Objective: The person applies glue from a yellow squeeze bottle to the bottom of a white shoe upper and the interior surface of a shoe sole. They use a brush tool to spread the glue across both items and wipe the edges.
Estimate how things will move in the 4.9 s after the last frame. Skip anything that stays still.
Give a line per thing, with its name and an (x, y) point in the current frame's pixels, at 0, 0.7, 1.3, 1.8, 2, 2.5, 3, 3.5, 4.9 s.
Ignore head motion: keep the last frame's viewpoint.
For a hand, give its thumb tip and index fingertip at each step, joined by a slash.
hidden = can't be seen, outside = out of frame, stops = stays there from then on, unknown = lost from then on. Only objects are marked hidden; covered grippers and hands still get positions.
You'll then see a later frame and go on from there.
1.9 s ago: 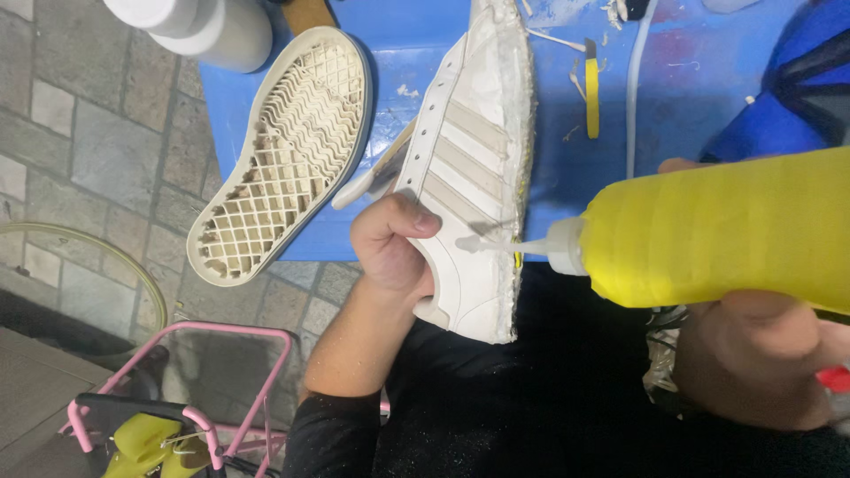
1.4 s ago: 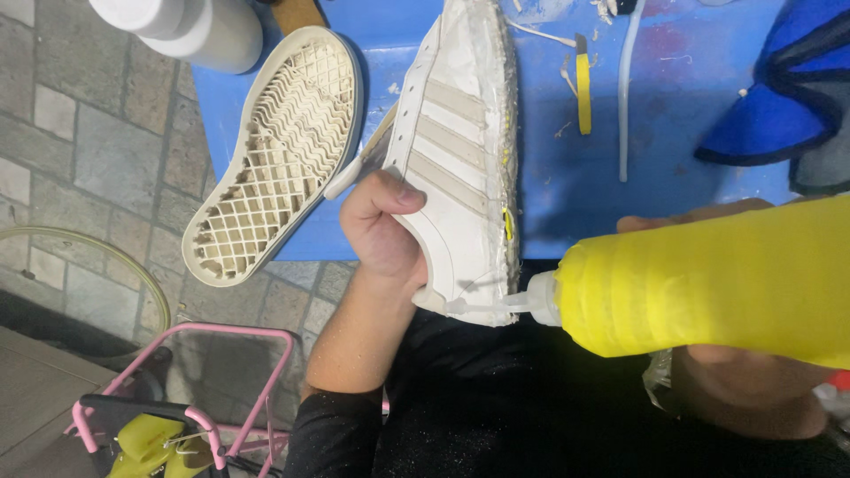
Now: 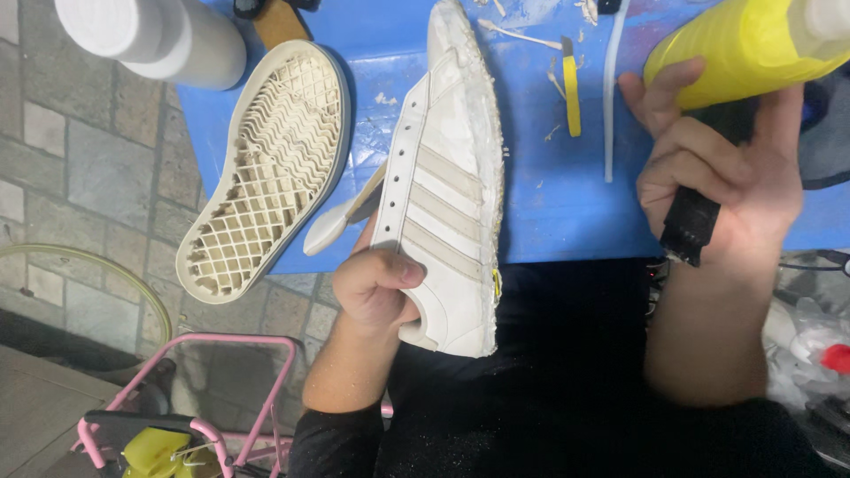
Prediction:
white shoe upper: (449, 189) (455, 191) (444, 179) (453, 177) (461, 181) (455, 171) (468, 158) (463, 156) (463, 134)
yellow squeeze bottle: (750, 48) (735, 56) stops
black brush tool: (693, 215) (688, 155) (630, 264) (632, 272) (644, 262) (650, 273) (672, 258) (676, 308) (623, 357)
left hand: (397, 278)/(440, 171) (403, 292)/(458, 190) (394, 260)/(439, 156) (398, 219)/(449, 155) (426, 245)/(463, 158) (484, 306)/(493, 218) (462, 251)/(485, 226) (447, 224)/(474, 200) (447, 176)/(474, 165)
right hand: (798, 61)/(638, 85) (676, 172)/(708, 126) (590, 258)/(610, 228) (596, 284)/(625, 244) (596, 274)/(629, 236) (615, 291)/(648, 253) (617, 263)/(653, 228) (650, 356)/(645, 294) (654, 389)/(639, 379)

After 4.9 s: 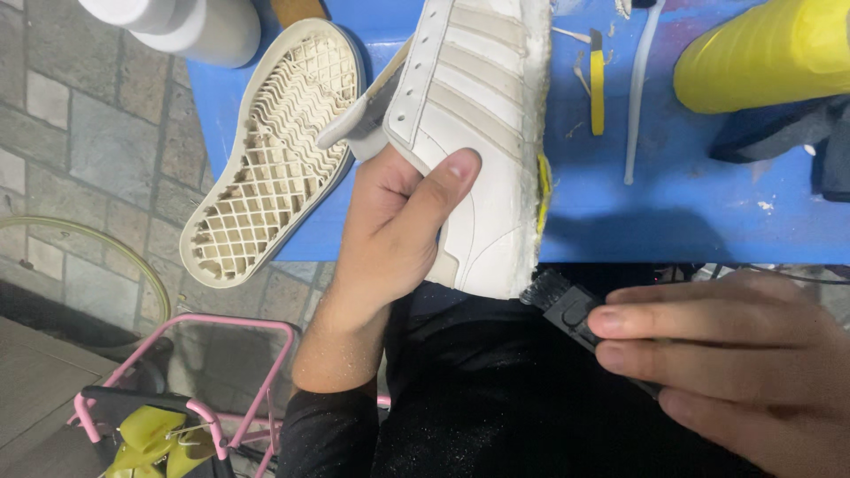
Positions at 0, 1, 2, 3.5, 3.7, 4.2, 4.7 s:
white shoe upper: (481, 122) (461, 114) (457, 130) (476, 107) (479, 110) (488, 57) (489, 55)
yellow squeeze bottle: (773, 53) (773, 53) (773, 53) (803, 34) outside outside outside
black brush tool: (631, 356) (621, 357) (739, 277) (718, 151) (780, 190) hidden hidden
left hand: (462, 164)/(490, 155) (433, 136)/(466, 108) (485, 262)/(456, 128) (439, 244)/(459, 109) (477, 248)/(473, 99) (491, 214)/(501, 80) (489, 193)/(495, 51)
right hand: (660, 390)/(647, 379) (649, 386)/(646, 378) (740, 274)/(726, 276) outside/(770, 35) outside outside outside

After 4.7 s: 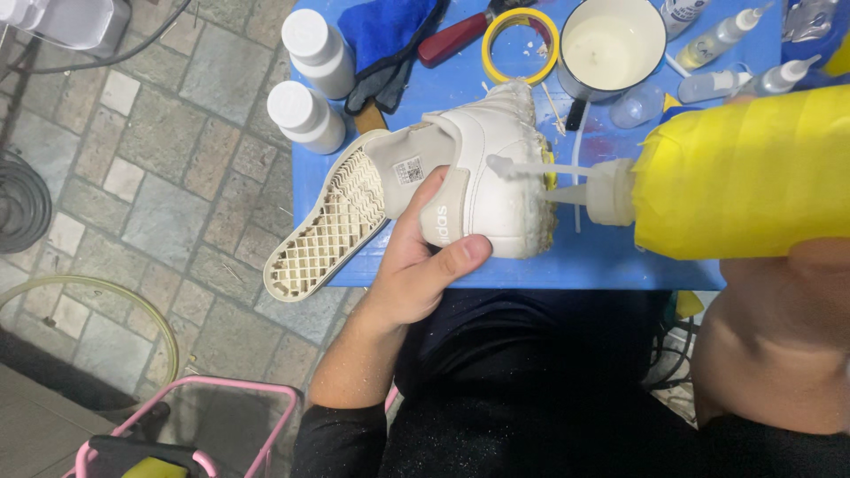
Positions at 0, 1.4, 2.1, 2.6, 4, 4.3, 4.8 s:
white shoe upper: (481, 173) (493, 228) (490, 233) (448, 215) (483, 189) stops
yellow squeeze bottle: (746, 175) (743, 225) (727, 219) (638, 157) (643, 149) stops
black brush tool: hidden hidden hidden (615, 222) (722, 236) (688, 282) (691, 330)
left hand: (481, 245)/(484, 172) (456, 222)/(495, 179) (447, 219)/(481, 176) (431, 272)/(442, 201) (485, 282)/(492, 216) (489, 277)/(497, 216) (497, 255)/(503, 207)
right hand: (816, 236)/(776, 142) (804, 253)/(763, 185) (783, 229)/(736, 178) (657, 151)/(608, 152) (745, 262)/(761, 229) (669, 289)/(681, 245) (663, 347)/(687, 315)

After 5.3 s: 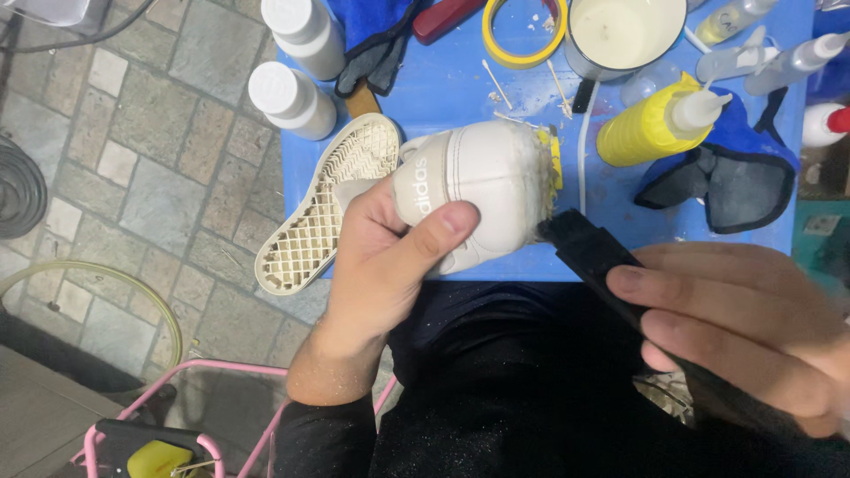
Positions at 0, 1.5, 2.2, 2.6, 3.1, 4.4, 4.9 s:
white shoe upper: (475, 193) (458, 221) (466, 229) (467, 229) (467, 227) (452, 266) (453, 229)
yellow squeeze bottle: (653, 126) (653, 126) (653, 126) (653, 126) (653, 126) (653, 126) (650, 147)
black brush tool: (657, 316) (614, 280) (623, 266) (615, 281) (601, 299) (634, 253) (625, 241)
left hand: (467, 214)/(482, 176) (449, 202)/(461, 167) (459, 198)/(470, 181) (458, 188)/(472, 173) (454, 183)/(473, 169) (411, 269)/(424, 211) (435, 257)/(423, 190)
right hand: (648, 346)/(656, 313) (583, 281)/(592, 259) (602, 272)/(605, 257) (583, 277)/(588, 267) (573, 295)/(576, 284) (678, 224)/(659, 234) (694, 167)/(631, 156)

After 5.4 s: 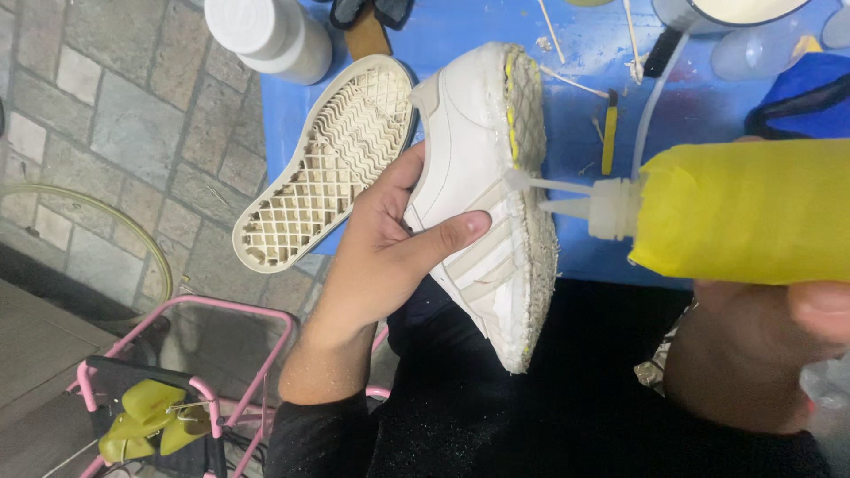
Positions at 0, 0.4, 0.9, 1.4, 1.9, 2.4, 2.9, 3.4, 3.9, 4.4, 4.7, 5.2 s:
white shoe upper: (486, 202) (487, 200) (488, 196) (480, 179) (476, 166) (473, 157) (474, 152) (477, 163) (480, 170) (479, 179) (477, 180) (470, 178)
yellow squeeze bottle: (750, 212) (728, 194) (726, 201) (723, 237) (719, 283) (732, 302) (748, 162) (754, 118) (757, 138) stops
black brush tool: hidden hidden hidden hidden hidden hidden (661, 248) (667, 220) (718, 249) (694, 236) (640, 272) (651, 294)
left hand: (481, 225)/(468, 140) (484, 224)/(470, 137) (483, 222)/(468, 129) (474, 208)/(453, 114) (471, 187)/(455, 103) (466, 175)/(451, 91) (471, 197)/(454, 111) (479, 208)/(468, 119) (480, 213)/(466, 121) (483, 221)/(466, 120) (482, 218)/(464, 122) (479, 210)/(457, 121)
right hand: (813, 289)/(747, 217) (759, 279)/(721, 212) (760, 285)/(729, 216) (756, 308)/(732, 242) (751, 338)/(731, 274) (766, 342)/(748, 285) (771, 160)/(673, 149) (778, 150)/(649, 137) (774, 227)/(714, 223) (652, 238)/(698, 201) (600, 280)/(630, 251) (609, 306)/(625, 272)

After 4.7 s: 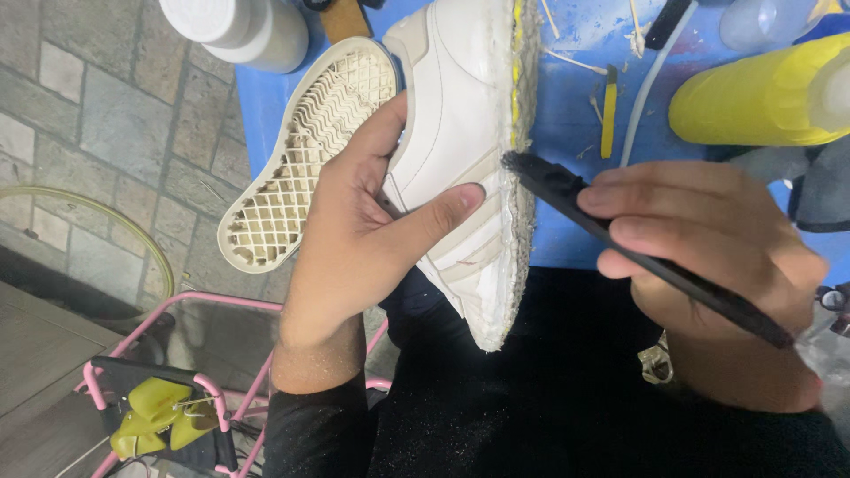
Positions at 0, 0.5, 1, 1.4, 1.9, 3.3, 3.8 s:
white shoe upper: (467, 157) (460, 154) (460, 153) (473, 156) (474, 150) (469, 134) (418, 167)
black brush tool: (644, 250) (655, 274) (686, 296) (689, 284) (675, 327) (660, 335) (774, 275)
left hand: (475, 198)/(452, 94) (470, 189)/(445, 93) (473, 180)/(445, 83) (482, 178)/(456, 75) (484, 165)/(461, 62) (474, 132)/(452, 44) (396, 281)/(356, 123)
right hand: (601, 259)/(633, 228) (611, 287)/(627, 250) (644, 314)/(644, 278) (676, 301)/(657, 280) (665, 339)/(651, 322) (644, 380)/(637, 363) (828, 287)/(811, 275)

